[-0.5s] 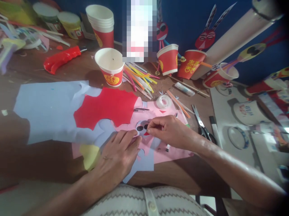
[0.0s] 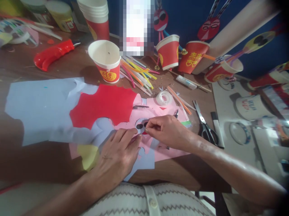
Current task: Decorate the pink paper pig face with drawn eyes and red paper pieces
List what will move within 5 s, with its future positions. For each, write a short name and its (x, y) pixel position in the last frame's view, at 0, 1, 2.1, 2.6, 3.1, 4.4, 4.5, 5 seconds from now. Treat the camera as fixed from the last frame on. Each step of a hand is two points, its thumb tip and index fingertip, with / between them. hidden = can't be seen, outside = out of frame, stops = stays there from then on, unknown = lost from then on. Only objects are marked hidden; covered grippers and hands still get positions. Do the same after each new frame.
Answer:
right hand: (150, 129)/(151, 135) (149, 130)/(150, 133) (153, 129)/(151, 131) (156, 136)/(145, 131) (153, 138)/(146, 134) (158, 136)/(147, 134) (156, 136)/(147, 134) (154, 138)/(147, 136)

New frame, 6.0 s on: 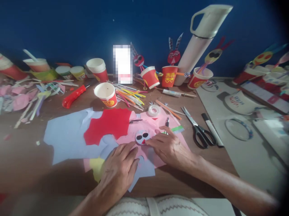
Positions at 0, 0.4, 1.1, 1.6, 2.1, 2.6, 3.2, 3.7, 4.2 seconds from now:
round paper face with black eyes: (142, 137) (142, 137) (142, 137) (142, 137) (142, 137) (143, 131) (139, 127) (140, 128) (140, 131)
small red paper triangle: (144, 142) (144, 142) (144, 142) (144, 142) (144, 142) (142, 135) (138, 131) (139, 131) (139, 135)
left hand: (135, 157)/(139, 149) (132, 157)/(137, 154) (137, 157)/(139, 165) (135, 154)/(138, 162) (133, 148)/(135, 154) (148, 136)/(144, 139) (142, 128)/(138, 135) (141, 125)/(137, 132) (141, 127)/(140, 132)
right hand: (155, 144)/(146, 145) (155, 142)/(149, 143) (144, 126)/(140, 128) (146, 127)/(146, 130) (149, 127)/(147, 131) (157, 116)/(161, 120) (156, 104)/(151, 108) (147, 107)/(151, 116) (145, 113)/(151, 119)

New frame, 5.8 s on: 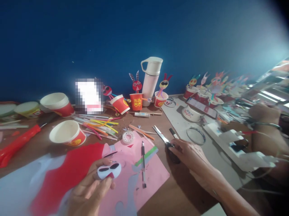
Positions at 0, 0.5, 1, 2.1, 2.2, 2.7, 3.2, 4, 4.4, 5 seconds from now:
round paper face with black eyes: hidden (111, 170) (108, 170) (113, 171) (113, 172) (114, 171) (114, 171) (112, 171) (113, 166) (116, 166)
small red paper triangle: hidden (112, 172) (110, 171) (118, 171) (118, 172) (119, 172) (119, 171) (112, 173) (113, 175) (116, 175)
black-handled scissors: (168, 144) (170, 145) hidden (132, 189) (133, 189) (135, 189) (133, 190) (156, 165) (170, 144) (163, 146)

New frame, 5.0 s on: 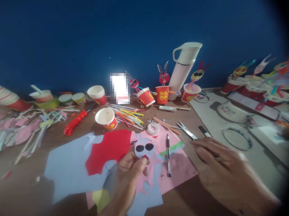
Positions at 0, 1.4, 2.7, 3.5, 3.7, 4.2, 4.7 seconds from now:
round paper face with black eyes: (145, 149) (150, 154) (147, 152) (150, 151) (150, 151) (151, 154) (156, 152)
small red paper triangle: (145, 157) (152, 161) (148, 158) (151, 157) (151, 158) (152, 160) (153, 159)
left hand: (145, 158)/(145, 160) (150, 160)/(150, 163) (144, 157)/(144, 164) (142, 155)/(147, 163) (149, 159)/(150, 164) (150, 160)/(148, 166) (153, 162)/(154, 165)
right hand: (196, 150)/(190, 148) (155, 152)/(157, 163) (156, 150)/(160, 165) (152, 157)/(157, 163) (152, 157)/(158, 164) (156, 152)/(158, 161) (153, 157)/(154, 159)

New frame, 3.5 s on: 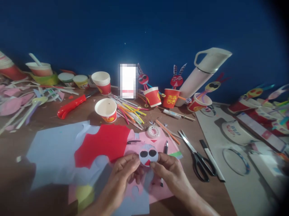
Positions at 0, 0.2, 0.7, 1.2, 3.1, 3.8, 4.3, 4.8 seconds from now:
round paper face with black eyes: (148, 155) (147, 156) (148, 159) (154, 159) hidden (145, 162) (149, 167) (149, 174)
small red paper triangle: (148, 163) (147, 164) (148, 166) (150, 166) hidden (140, 160) (143, 163) (144, 165)
black-handled scissors: (196, 155) (196, 155) (196, 155) (196, 155) (196, 155) (182, 169) (171, 181) (170, 186)
left hand: (139, 159)/(142, 168) (145, 164)/(145, 170) (146, 166)/(142, 171) (150, 170)/(150, 172) unknown
right hand: (150, 163)/(153, 171) (149, 163)/(154, 171) (155, 159)/(154, 168) (151, 164)/(151, 166) (202, 163)/(195, 158) unknown

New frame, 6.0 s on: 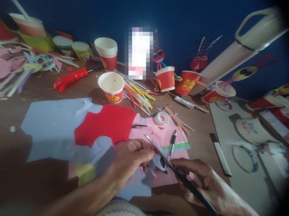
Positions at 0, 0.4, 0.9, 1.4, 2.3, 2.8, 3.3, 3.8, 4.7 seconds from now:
round paper face with black eyes: (160, 160) (160, 160) (161, 161) (155, 141) (164, 141) (167, 140) (167, 148) (155, 136) (157, 138)
small red paper triangle: (155, 150) (156, 149) (156, 151) (148, 140) (156, 144) (159, 144) (162, 155) (152, 142) (156, 145)
black-handled scissors: (177, 173) (177, 173) (178, 173) (217, 143) (220, 143) stops
left hand: (156, 154)/(151, 157) (156, 153)/(151, 157) (157, 154)/(151, 158) (149, 141)/(144, 143) (161, 146)/(147, 143) (162, 147)/(152, 146) (158, 152)/(151, 157) (147, 141)/(143, 146) (150, 144)/(146, 149)
right hand: (179, 194)/(168, 165) (177, 194)/(167, 167) (176, 193)/(167, 168) (214, 154)/(211, 139) unknown

